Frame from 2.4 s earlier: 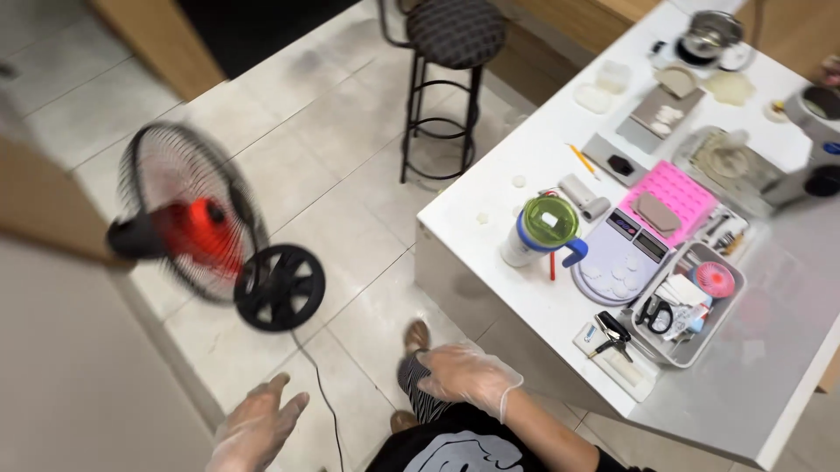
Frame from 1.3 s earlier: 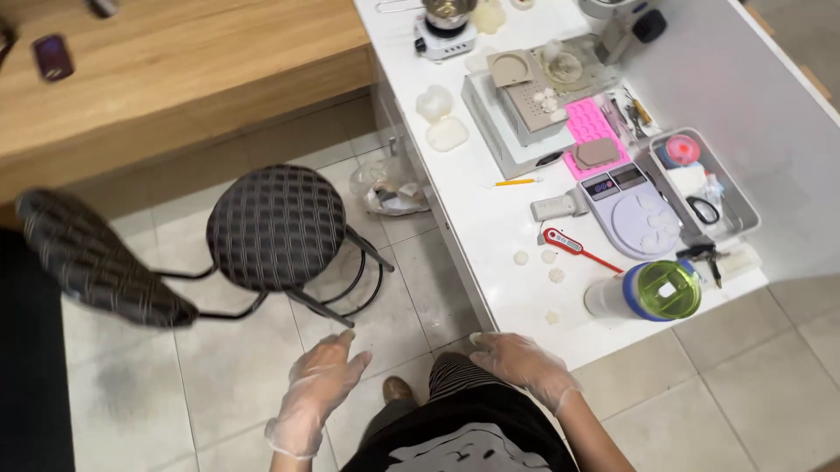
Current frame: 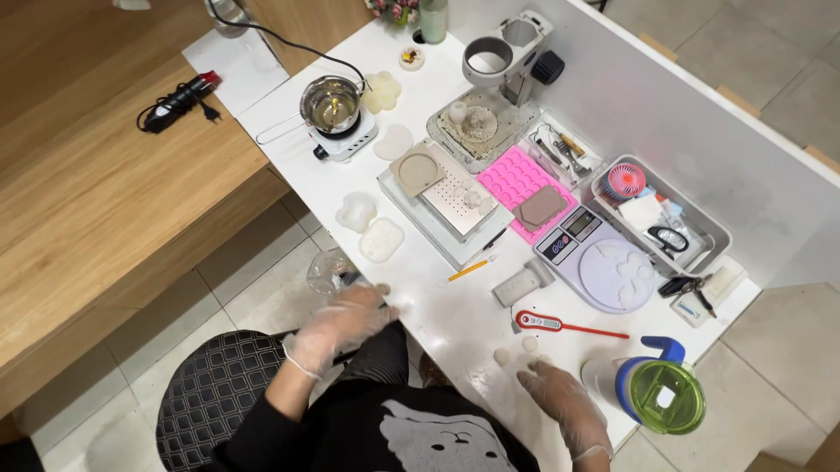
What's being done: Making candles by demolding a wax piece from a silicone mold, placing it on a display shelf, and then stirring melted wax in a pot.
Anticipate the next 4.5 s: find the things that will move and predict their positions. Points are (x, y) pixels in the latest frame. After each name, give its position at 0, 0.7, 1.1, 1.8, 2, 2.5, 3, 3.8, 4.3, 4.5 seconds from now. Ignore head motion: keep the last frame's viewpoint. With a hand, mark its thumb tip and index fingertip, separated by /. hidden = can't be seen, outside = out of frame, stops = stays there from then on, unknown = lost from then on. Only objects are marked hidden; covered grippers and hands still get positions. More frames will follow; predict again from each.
small steel melting pot with wire handle: (331, 105) (331, 105) (331, 105) (331, 105) (331, 105) (340, 93) (407, 95) (417, 130) stops
long gold stirring spoon: (331, 111) (331, 111) (331, 111) (331, 111) (331, 111) (331, 111) (414, 133) (445, 162) stops
left hand: (400, 314)/(389, 290) (252, 84)/(247, 92) (267, 104)/(269, 119) (281, 106)/(285, 125) (288, 104)/(290, 129) (301, 94)/(292, 122) (344, 109)/(338, 119) (357, 137)/(345, 145) stops
right hand: (520, 371)/(530, 363) (400, 196)/(392, 205) (411, 189)/(400, 194) (386, 189)/(381, 202) (387, 198)/(384, 211) (379, 199)/(381, 208) (387, 126)/(391, 149) (422, 166)/(415, 183) stops

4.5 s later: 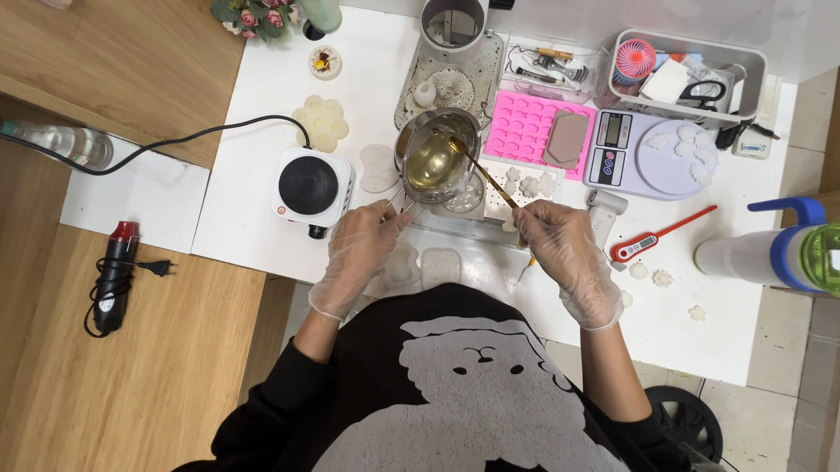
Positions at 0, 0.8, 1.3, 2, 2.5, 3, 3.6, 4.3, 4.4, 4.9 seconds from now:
small steel melting pot with wire handle: (436, 155) (434, 155) (421, 149) (406, 148) (418, 155) (415, 154) (405, 152) (398, 158) (398, 156) (356, 156)
long gold stirring spoon: (484, 174) (484, 174) (485, 172) (481, 173) (480, 177) (477, 176) (477, 173) (474, 175) (474, 175) (396, 172)
left hand: (409, 217)/(394, 230) (406, 218)/(390, 228) (400, 212)/(387, 230) (389, 212)/(378, 230) (398, 217)/(383, 229) (396, 217)/(383, 230) (391, 216)/(379, 231) (385, 220)/(377, 236) (385, 218)/(379, 234) (349, 221)/(348, 242)
right hand: (515, 213)/(516, 232) (516, 212)/(515, 231) (517, 210)/(517, 230) (520, 210)/(518, 225) (519, 211)/(517, 229) (515, 211)/(516, 232) (515, 209)/(516, 230) (511, 209)/(512, 231) (511, 209)/(511, 229) (424, 188)/(434, 215)

